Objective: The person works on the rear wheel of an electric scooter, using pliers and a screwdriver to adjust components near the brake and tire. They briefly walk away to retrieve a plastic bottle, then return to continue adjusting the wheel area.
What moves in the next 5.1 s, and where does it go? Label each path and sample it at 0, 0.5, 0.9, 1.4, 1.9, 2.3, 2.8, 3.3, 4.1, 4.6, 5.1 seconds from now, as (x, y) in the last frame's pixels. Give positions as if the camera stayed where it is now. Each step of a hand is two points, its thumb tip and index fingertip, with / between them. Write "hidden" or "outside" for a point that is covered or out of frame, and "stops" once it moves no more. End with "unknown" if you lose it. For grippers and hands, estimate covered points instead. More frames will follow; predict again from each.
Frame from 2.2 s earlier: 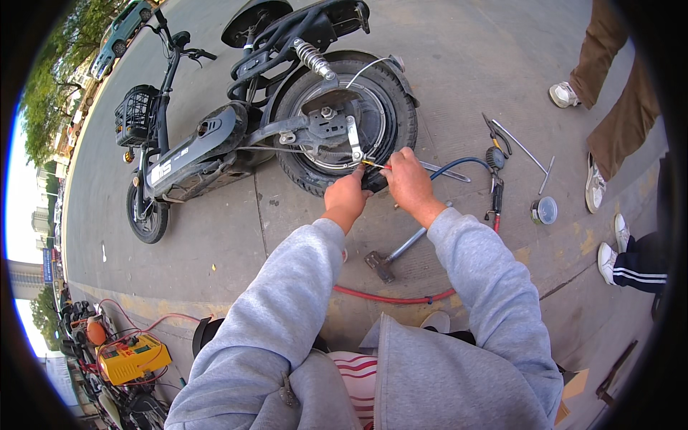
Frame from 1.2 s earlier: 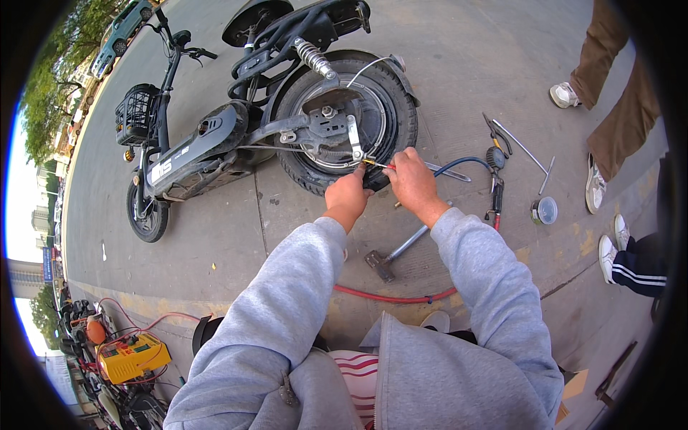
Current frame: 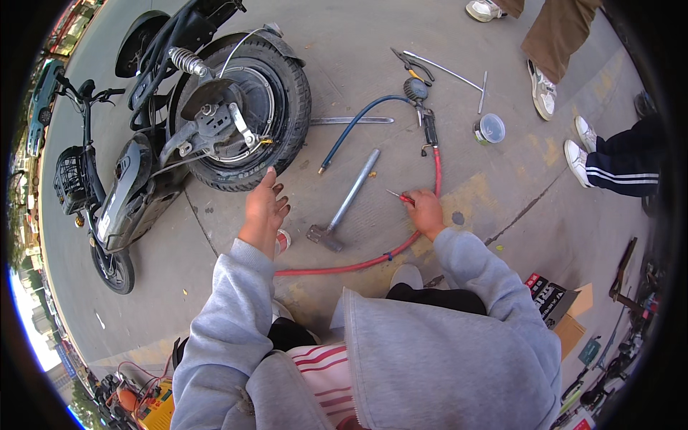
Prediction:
yellow and black needle-nose pliers: (412, 64) (412, 64) (412, 64) (412, 64) (411, 65) (413, 61) (389, 137) (305, 158) (307, 153) (298, 156) (300, 153)
bent brass tire valve stem: (265, 142) (265, 142) (265, 142) (265, 142) (265, 142) (265, 142) (265, 142) (265, 142) (265, 142) (272, 135) (278, 132)
left hand: (272, 166)/(272, 180) (254, 167)/(256, 189) (263, 176)/(267, 192) (258, 177)/(270, 186) (242, 214)/(253, 217) (255, 211)/(261, 219) (257, 165)/(266, 177) (284, 148)/(296, 160) (288, 149)/(301, 162) (309, 152)/(314, 161) (320, 154)/(316, 162)
right hand: (405, 202)/(407, 195) (433, 175)/(447, 168) (415, 183)/(424, 181) (399, 180)/(413, 173) (421, 77)/(431, 67) (420, 73)/(429, 69) (400, 144)/(400, 155) (320, 179)/(330, 181) (314, 161)/(318, 170) (310, 164)/(308, 178) (315, 167)/(306, 178)

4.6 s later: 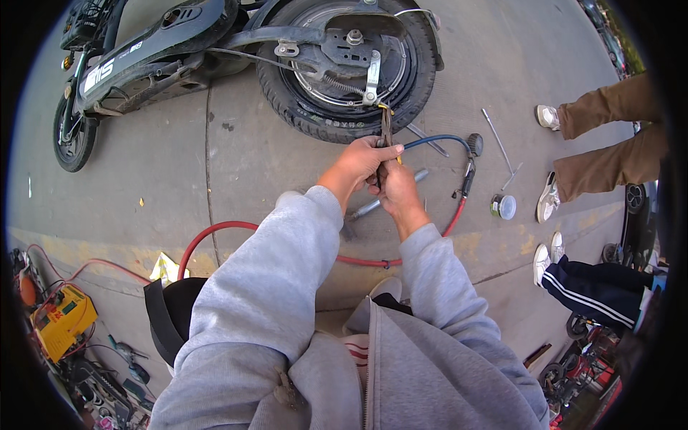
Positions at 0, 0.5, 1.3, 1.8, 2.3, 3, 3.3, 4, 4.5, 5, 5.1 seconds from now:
yellow and black needle-nose pliers: (387, 140) (384, 137) (413, 125) (416, 144) (400, 236) (400, 132) (387, 121) (379, 116) (393, 116) (384, 116) (375, 113)
bent brass tire valve stem: (387, 107) (383, 106) (416, 99) (400, 102) (378, 221) stops
left hand: (398, 143)/(393, 152) (397, 149)/(384, 151) (417, 144)/(397, 129) (394, 117)/(384, 101) (352, 151)/(337, 136) (334, 123)/(339, 126) (340, 123)/(342, 128) stops
right hand: (384, 151)/(374, 161) (383, 156)/(372, 161) (407, 148)/(387, 144) (416, 162)/(395, 166) (399, 245)/(406, 252) (401, 152)/(410, 145) (392, 140)/(394, 128) (385, 134)/(385, 124) (407, 127)/(400, 117) (394, 129)/(393, 121) (390, 125)/(393, 123)

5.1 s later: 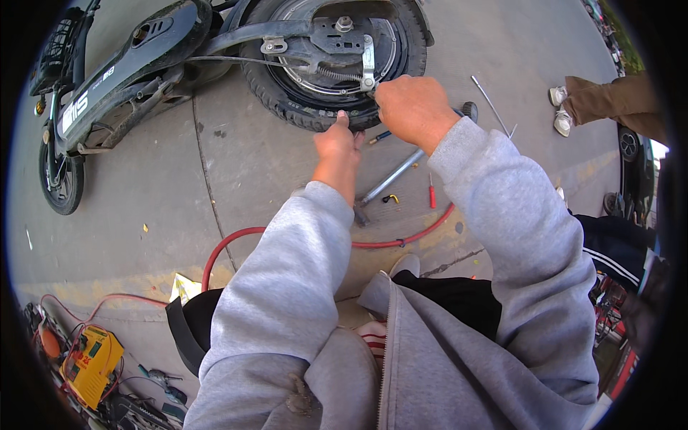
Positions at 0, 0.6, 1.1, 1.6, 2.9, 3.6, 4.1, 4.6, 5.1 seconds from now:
yellow and black needle-nose pliers: (375, 99) (418, 116) (391, 111) (379, 95) hidden (371, 105) (382, 112) (410, 129) (394, 124)
left hand: (341, 111)/(340, 116) (336, 111)/(336, 117) (333, 114)/(332, 116) (339, 114)/(342, 120) (324, 115)/(324, 117) (325, 113)/(321, 119) (328, 107)/(326, 113) (344, 114)/(344, 122) (332, 116)/(336, 120)
right hand: (390, 108)/(392, 105) (421, 133)/(428, 120) (394, 127)/(405, 111) (377, 123)/(379, 108) (365, 121)/(374, 109) (377, 120)/(385, 108) (391, 125)/(395, 116) (411, 142)/(416, 130) (400, 139)/(402, 124)

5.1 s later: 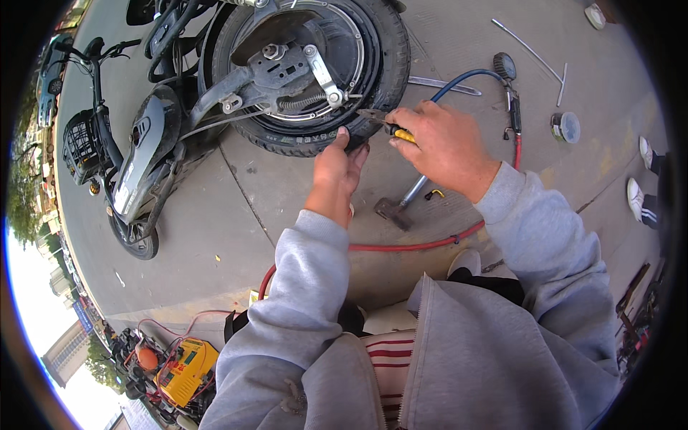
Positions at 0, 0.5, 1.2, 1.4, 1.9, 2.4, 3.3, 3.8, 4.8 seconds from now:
yellow and black needle-nose pliers: (390, 126) (470, 119) (441, 104) (414, 113) (383, 111) (396, 112) (394, 111) (391, 117) (379, 121)
left hand: (339, 127)/(349, 128) (321, 130)/(335, 138) (323, 116)/(347, 124) (328, 113)/(351, 120) (344, 122)/(370, 120) (355, 121)/(373, 123) (355, 115)/(374, 120) (353, 117)/(371, 123) (346, 126)/(369, 130)
right hand: (402, 142)/(401, 121) (472, 133)/(473, 115) (444, 123)/(445, 105) (423, 136)/(420, 120) (395, 141)/(392, 125) (416, 135)/(402, 113) (414, 136)/(399, 115) (414, 143)/(396, 122) (393, 147)/(383, 123)

